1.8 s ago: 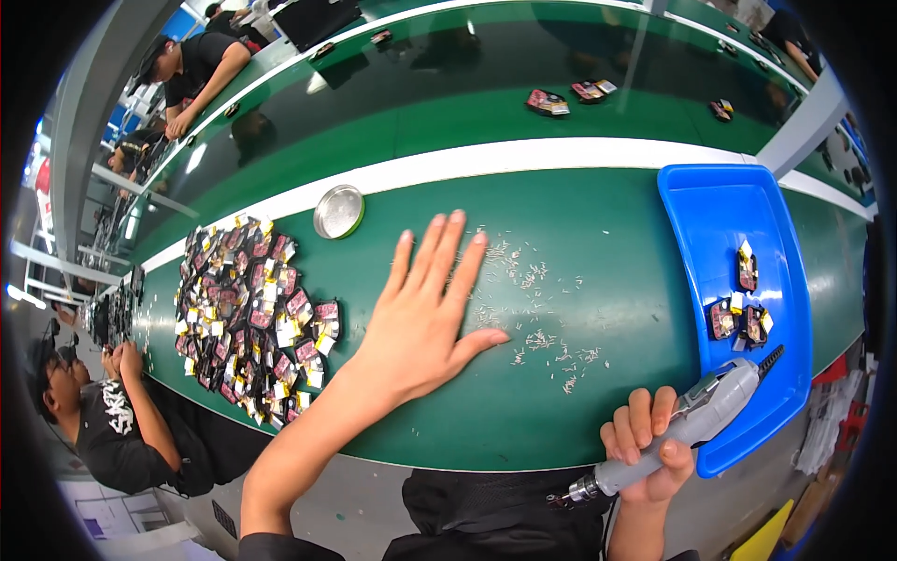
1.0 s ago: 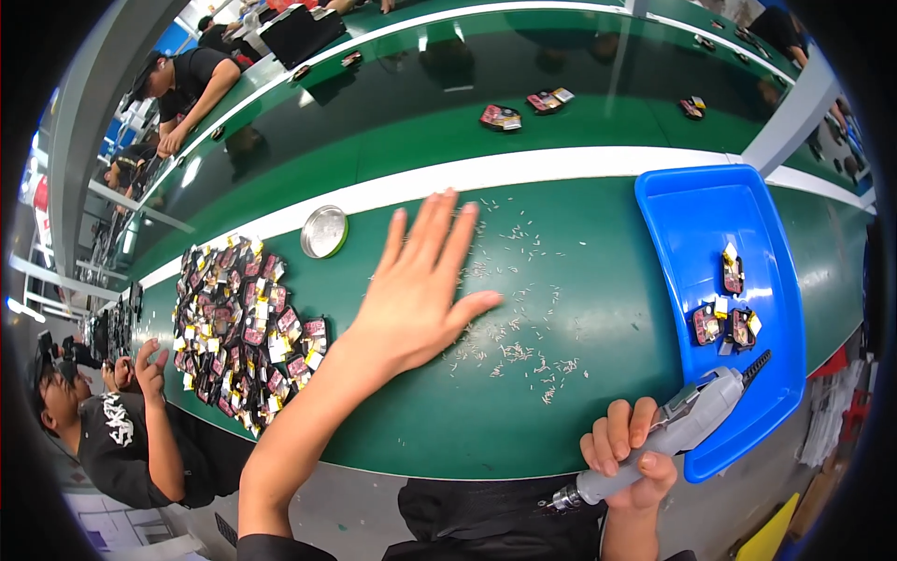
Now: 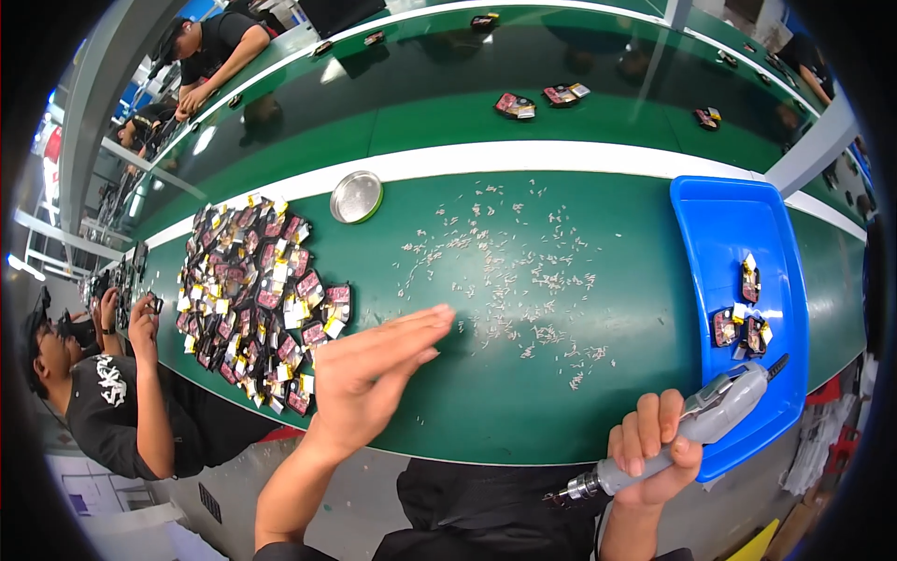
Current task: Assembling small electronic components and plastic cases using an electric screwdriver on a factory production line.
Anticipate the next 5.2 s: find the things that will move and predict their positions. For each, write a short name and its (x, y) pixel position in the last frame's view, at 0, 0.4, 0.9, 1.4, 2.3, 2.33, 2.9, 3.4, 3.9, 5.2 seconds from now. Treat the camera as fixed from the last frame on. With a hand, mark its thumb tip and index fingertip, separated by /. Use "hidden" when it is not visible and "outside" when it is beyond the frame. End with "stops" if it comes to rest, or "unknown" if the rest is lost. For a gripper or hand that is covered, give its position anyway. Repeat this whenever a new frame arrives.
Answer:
grey electric screwdriver: (687, 432) (662, 413) (664, 417) (680, 437) (656, 465) (657, 462) (699, 414) (695, 434) (629, 470) (649, 436)
black plastic case with circuit board: (514, 105) (514, 105) (514, 105) (514, 105) (514, 105) (514, 105) (514, 105) (421, 119) (516, 443) (537, 455)
left hand: (429, 353)/(443, 325) (394, 423)/(405, 406) (407, 402)/(414, 395) (472, 446)/(470, 450) (488, 468)/(488, 468) (490, 467)/(488, 467) (515, 395)/(530, 346) (420, 125)/(410, 115) (488, 459)/(508, 427) (488, 461)/(504, 437)
right hand: (680, 441)/(666, 429) (671, 404)/(659, 393) (668, 409)/(660, 396) (718, 424)/(704, 410) (688, 455)/(687, 439) (687, 454)/(686, 438) (714, 400)/(701, 392) (690, 421)/(680, 420) (596, 479)/(588, 470) (689, 439)/(665, 420)

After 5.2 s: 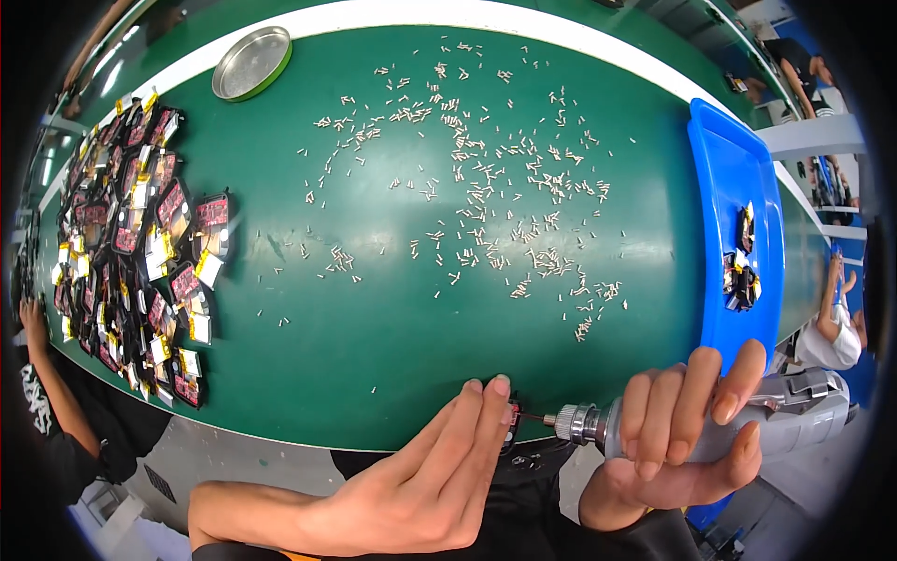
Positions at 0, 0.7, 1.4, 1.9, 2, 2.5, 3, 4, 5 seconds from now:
grey electric screwdriver: (715, 424) (701, 426) (757, 428) (693, 388) (694, 389) (694, 399) (717, 453) (692, 372) (674, 441)
black plastic case with circuit board: (510, 418) (511, 413) (357, 408) hidden hidden hidden hidden hidden hidden
black plastic case with circuit board: outside outside outside outside outside outside outside outside (539, 447)
left hand: (462, 445)/(481, 412) (470, 441)/(480, 413) (332, 413)/(342, 370) (330, 391)/(330, 359) (349, 395)/(359, 368) (383, 403)/(381, 408) (480, 484)/(492, 489) (225, 11)/(200, 4) (426, 421)/(464, 388)
right hand: (770, 430)/(732, 402) (714, 459)/(701, 429) (757, 437)/(741, 422) (684, 385)/(670, 378) (681, 390)/(668, 380) (686, 394)/(675, 387) (759, 455)/(752, 440) (698, 359)/(684, 357) (647, 452)/(635, 441)

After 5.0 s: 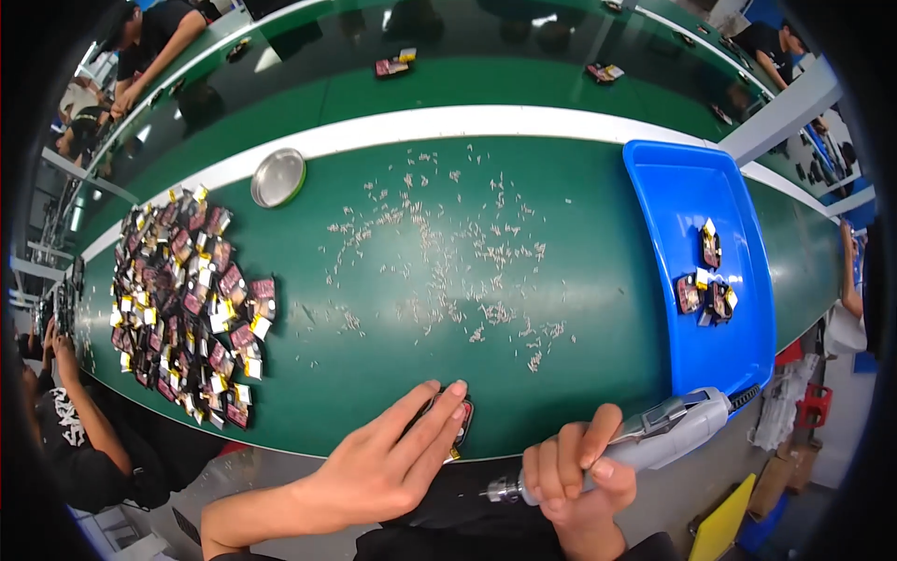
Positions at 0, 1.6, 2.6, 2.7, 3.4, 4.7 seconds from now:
grey electric screwdriver: (631, 449) (597, 411) (669, 399) (677, 393) (644, 384) (646, 441)
black plastic case with circuit board: (457, 421) (460, 436) (353, 419) (296, 386) hidden hidden
left hand: (425, 440)/(450, 412) (442, 454)/(452, 429) (356, 423)/(356, 390) (317, 396)/(310, 368) (297, 354)/(299, 327) (431, 471)/(428, 467)
right hand: (604, 458)/(593, 450) (606, 414)/(597, 402) (641, 411)/(614, 397) (665, 394)/(636, 385) (642, 373)/(622, 376) (682, 425)/(661, 416)

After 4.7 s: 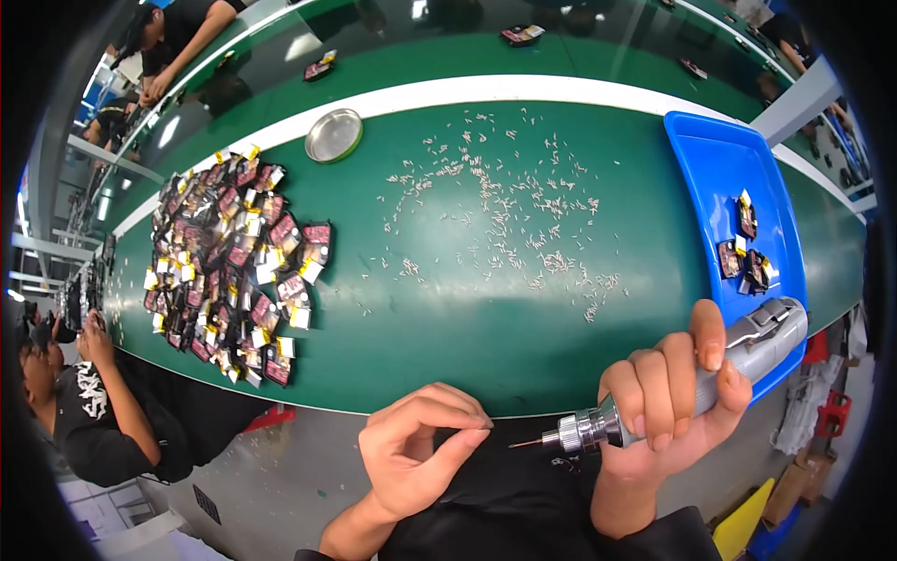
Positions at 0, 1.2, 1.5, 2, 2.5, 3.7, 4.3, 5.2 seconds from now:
grey electric screwdriver: (701, 381) (693, 357) (689, 352) (686, 348) (671, 389) (650, 410) (691, 351) (716, 397)
black plastic case with circuit board: (320, 66) (320, 66) (290, 80) (342, 69) (509, 345) (540, 353) (533, 369) (529, 394)
left hand: (482, 426)/(479, 421) (441, 280)/(402, 197) (297, 89)/(271, 76) (325, 103)/(337, 74) (492, 403)/(513, 349) (508, 406)/(512, 380) (502, 421)/(515, 385) (512, 423)/(530, 388)
right hand: (733, 364)/(714, 354) (700, 342)/(686, 336) (674, 355)/(660, 348) (654, 355)/(642, 349) (636, 398)/(628, 383) (586, 436)/(577, 416) (709, 336)/(692, 338) (606, 434)/(619, 412)

